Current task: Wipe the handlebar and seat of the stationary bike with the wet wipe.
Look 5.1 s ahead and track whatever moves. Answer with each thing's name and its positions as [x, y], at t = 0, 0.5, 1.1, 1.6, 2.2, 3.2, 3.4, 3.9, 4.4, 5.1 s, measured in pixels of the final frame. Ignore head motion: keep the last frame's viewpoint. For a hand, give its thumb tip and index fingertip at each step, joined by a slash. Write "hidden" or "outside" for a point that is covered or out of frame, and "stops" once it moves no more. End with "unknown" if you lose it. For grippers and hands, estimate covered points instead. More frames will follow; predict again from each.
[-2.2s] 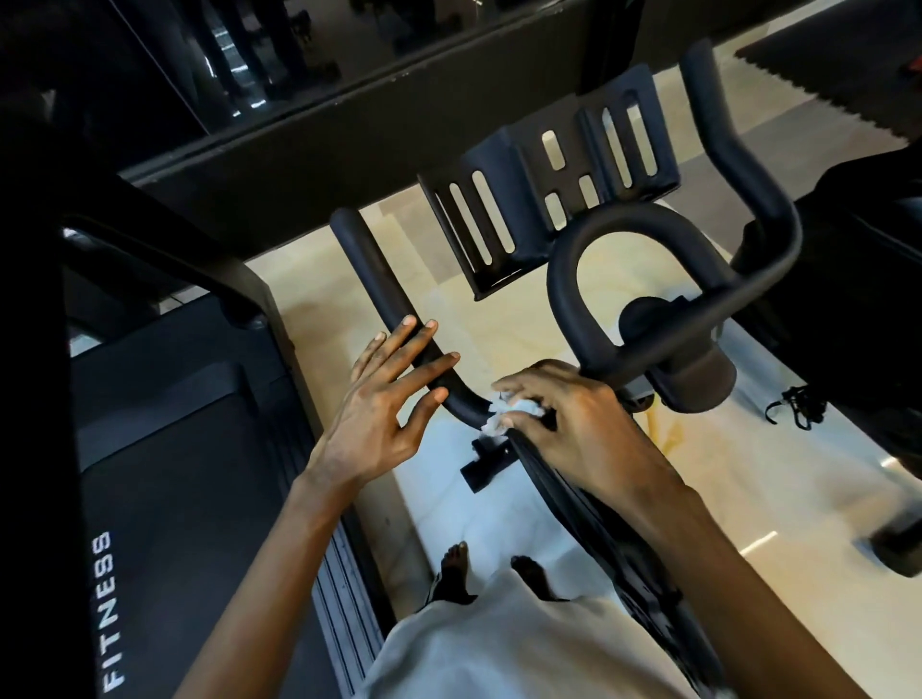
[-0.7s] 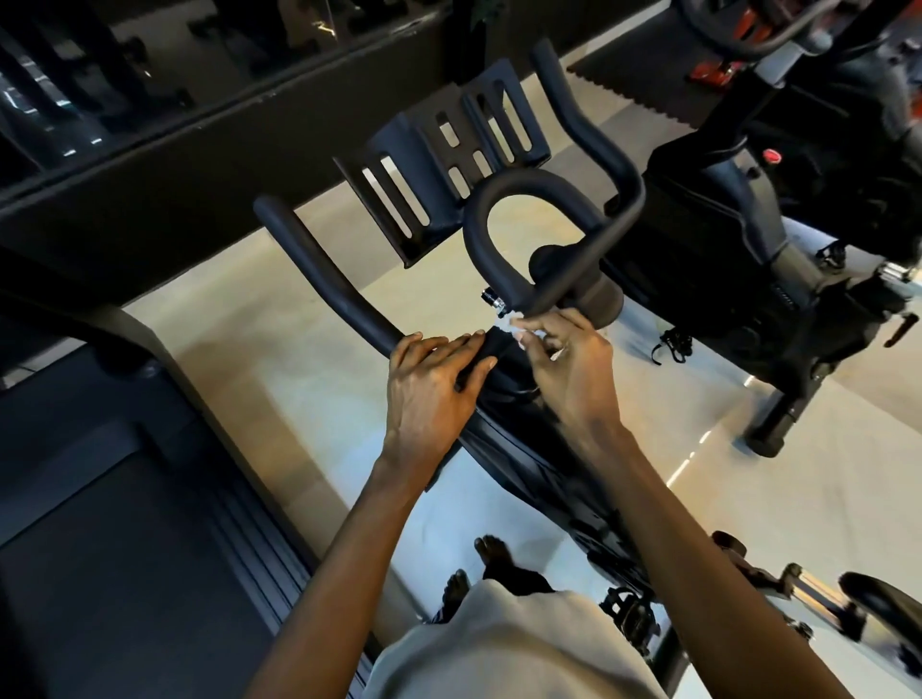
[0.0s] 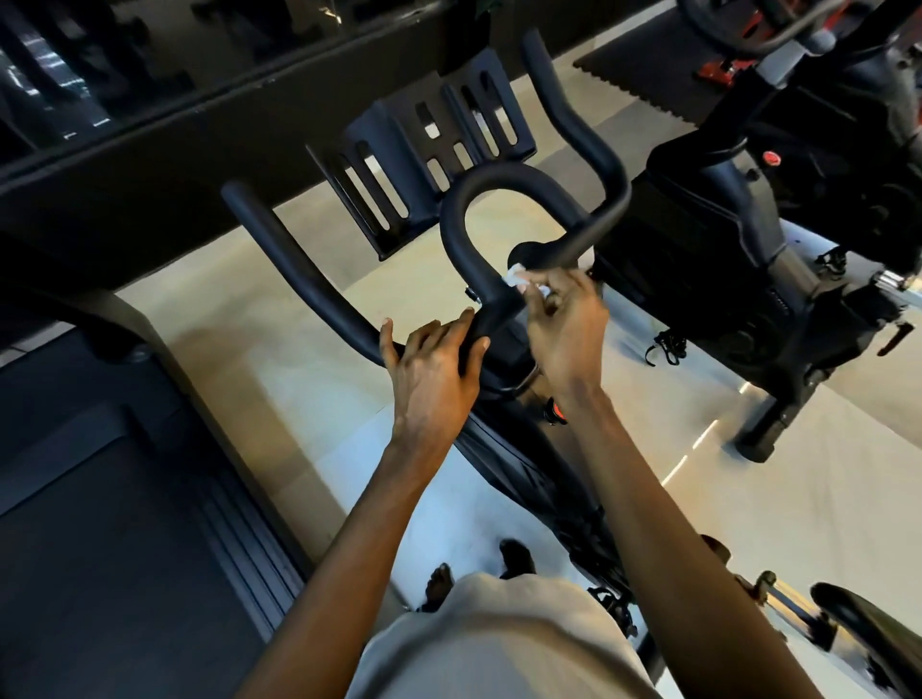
crumpled white wet wipe: [523, 280] [481, 281] [488, 292] [474, 267] [457, 230] [471, 179] [458, 184] [480, 257] [558, 255] [589, 229]
left hand: [477, 338]/[461, 313] [480, 335]/[460, 312] [489, 315]/[468, 303] [491, 309]/[464, 289] [500, 290]/[461, 257] [486, 265]/[446, 224] [486, 264]/[445, 223] [475, 294]/[450, 245] [506, 293]/[468, 244] [526, 296]/[511, 271]
right hand: [525, 288]/[520, 277] [494, 289]/[481, 280] [500, 285]/[488, 282] [485, 262]/[473, 260] [475, 223]/[464, 218] [488, 177]/[483, 166] [472, 189]/[463, 175] [496, 263]/[483, 257] [563, 256]/[550, 250] [595, 229]/[581, 217]

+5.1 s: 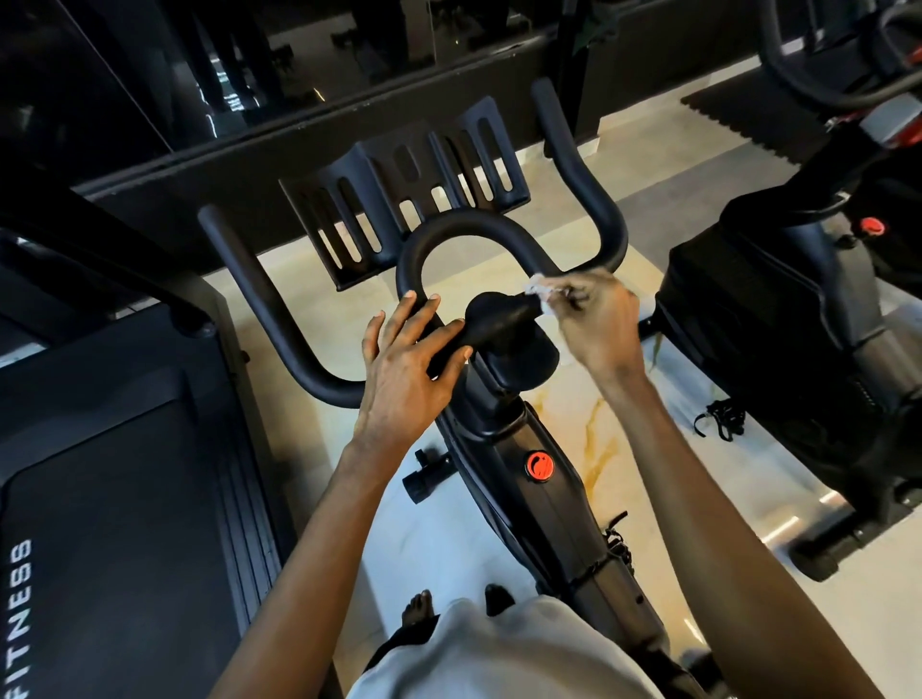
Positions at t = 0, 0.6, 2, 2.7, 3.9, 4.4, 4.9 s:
crumpled white wet wipe: [543, 290] [513, 250] [580, 274] [609, 246] [620, 205] [609, 216] [592, 189]
left hand: [462, 348]/[455, 320] [490, 330]/[479, 300] [547, 299]/[538, 241] [573, 282]/[566, 259] [591, 274]/[580, 257] [593, 273]/[581, 256] [545, 233]/[535, 223]
right hand: [550, 290]/[535, 276] [528, 248]/[516, 239] [589, 285]/[580, 275] [622, 250]/[611, 241] [627, 198]/[626, 198] [616, 210]/[607, 202] [601, 190]/[593, 186]

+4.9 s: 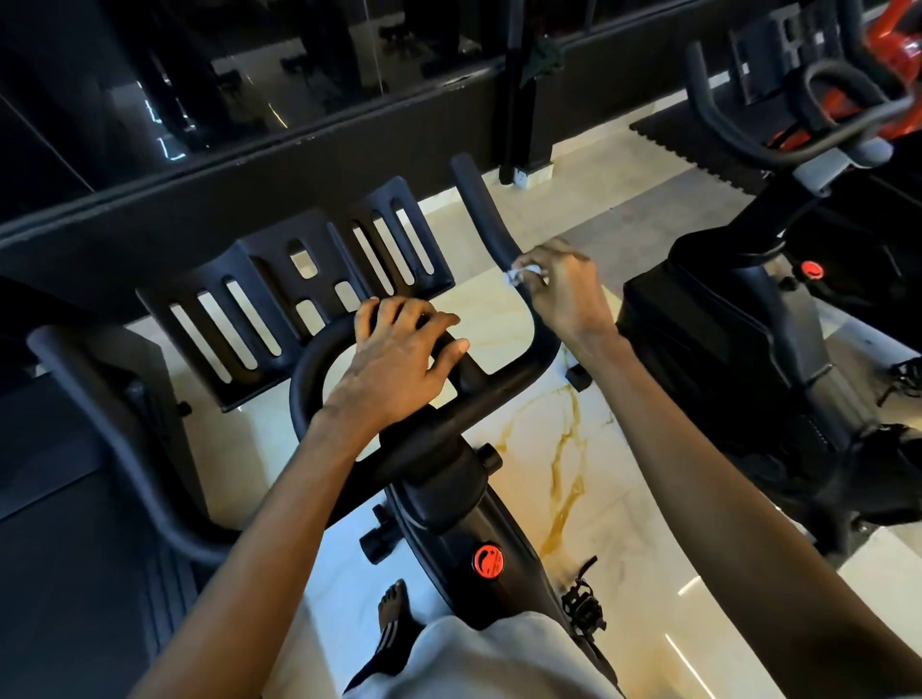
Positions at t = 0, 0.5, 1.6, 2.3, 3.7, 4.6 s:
crumpled white wet wipe: [520, 274] [513, 268] [464, 191] [460, 174] [529, 353] [429, 418]
left hand: [463, 339]/[456, 317] [442, 346]/[442, 302] [413, 337]/[414, 288] [413, 338]/[413, 288] [360, 364]/[348, 312] [359, 450]/[293, 376]
right hand: [530, 275]/[521, 270] [518, 266]/[508, 264] [477, 191]/[468, 184] [474, 182]/[468, 173] [528, 357]/[519, 350] [443, 425]/[432, 414]

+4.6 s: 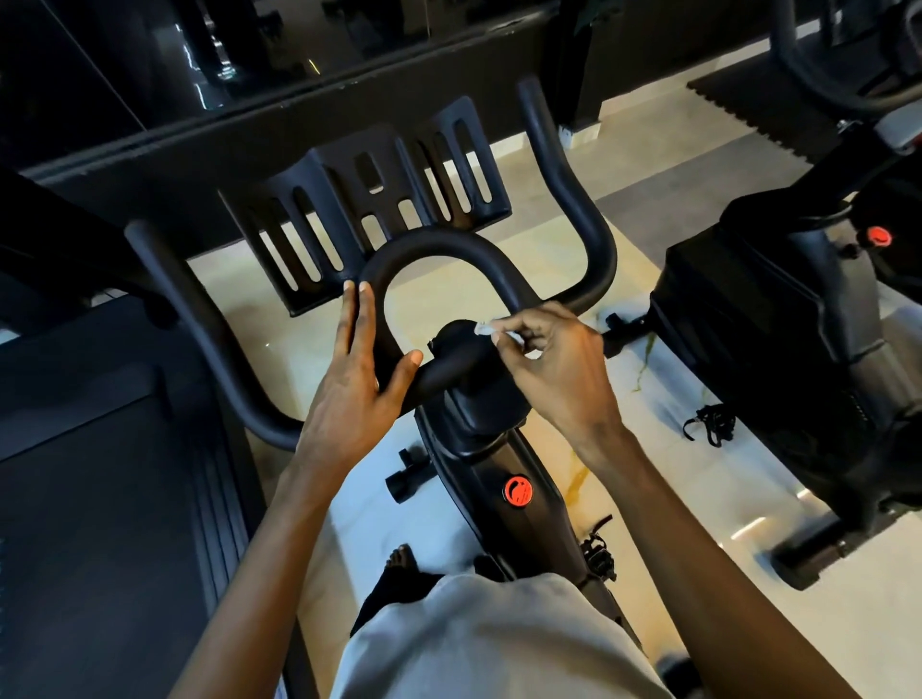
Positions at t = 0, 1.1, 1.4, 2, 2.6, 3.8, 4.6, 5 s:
crumpled white wet wipe: [488, 330] [426, 374] [408, 386] [487, 395] [512, 382] [420, 342] [256, 197] [257, 224]
left hand: [421, 355]/[363, 280] [407, 424]/[371, 307] [396, 423]/[369, 314] [417, 400]/[424, 349] [418, 402]/[422, 351] [393, 416]/[369, 332] [202, 197]/[206, 172] [209, 193]/[212, 173]
right hand: [501, 338]/[492, 326] [440, 385]/[436, 371] [409, 406]/[409, 396] [495, 405]/[489, 390] [516, 390]/[507, 380] [421, 345]/[413, 337] [273, 205]/[263, 199] [269, 237]/[262, 238]

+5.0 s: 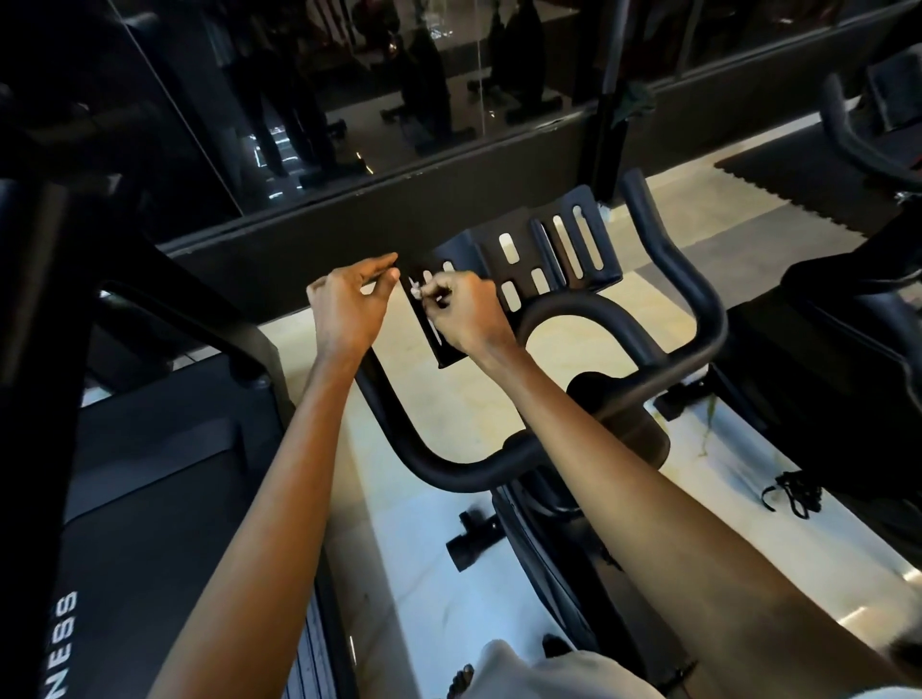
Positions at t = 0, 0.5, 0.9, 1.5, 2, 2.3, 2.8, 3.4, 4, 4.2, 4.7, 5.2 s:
crumpled white wet wipe: [419, 290] [467, 319] [463, 337] [439, 264] [451, 305] [440, 317] [498, 249] [502, 292] [526, 290] [530, 297] [532, 278] [477, 237]
left hand: [394, 265]/[389, 250] [395, 269]/[385, 245] [395, 270]/[385, 245] [386, 277]/[381, 254] [390, 277]/[384, 254] [393, 274]/[387, 251] [441, 266]/[436, 240] [455, 266]/[442, 233] stops
right hand: [428, 300]/[421, 301] [486, 325]/[480, 318] [478, 335]/[469, 327] [462, 280]/[444, 262] [462, 311]/[455, 310] [454, 336]/[439, 331] [519, 251]/[508, 245] [516, 299]/[506, 295] [546, 279]/[524, 287] [542, 282]/[518, 303] [540, 261]/[523, 260] [483, 247]/[473, 239]

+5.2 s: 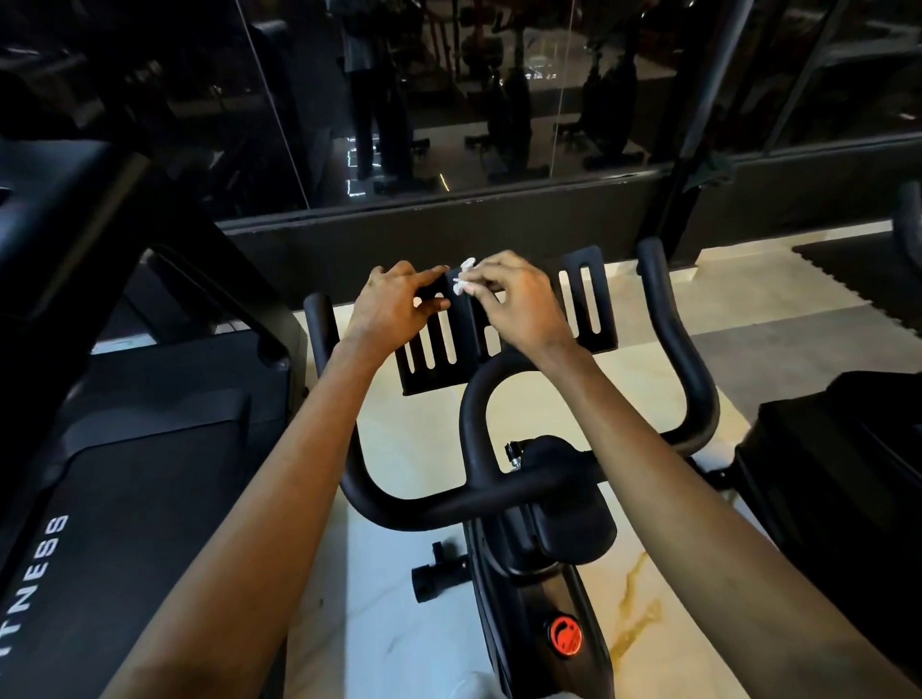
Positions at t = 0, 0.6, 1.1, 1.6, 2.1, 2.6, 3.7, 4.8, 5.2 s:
crumpled white wet wipe: [465, 275] [479, 321] [462, 298] [503, 302] [511, 271] [517, 324] [535, 293] [528, 309] [528, 303]
left hand: [442, 301]/[439, 265] [442, 298]/[440, 263] [438, 300]/[439, 264] [439, 287]/[439, 255] [472, 282]/[475, 252] stops
right hand: [469, 286]/[462, 276] [486, 321]/[481, 318] [469, 312]/[459, 311] [514, 302]/[503, 297] [520, 285]/[507, 280] [526, 332]/[518, 332] [537, 313]/[533, 299] [538, 316]/[532, 309] [534, 308]/[535, 305]

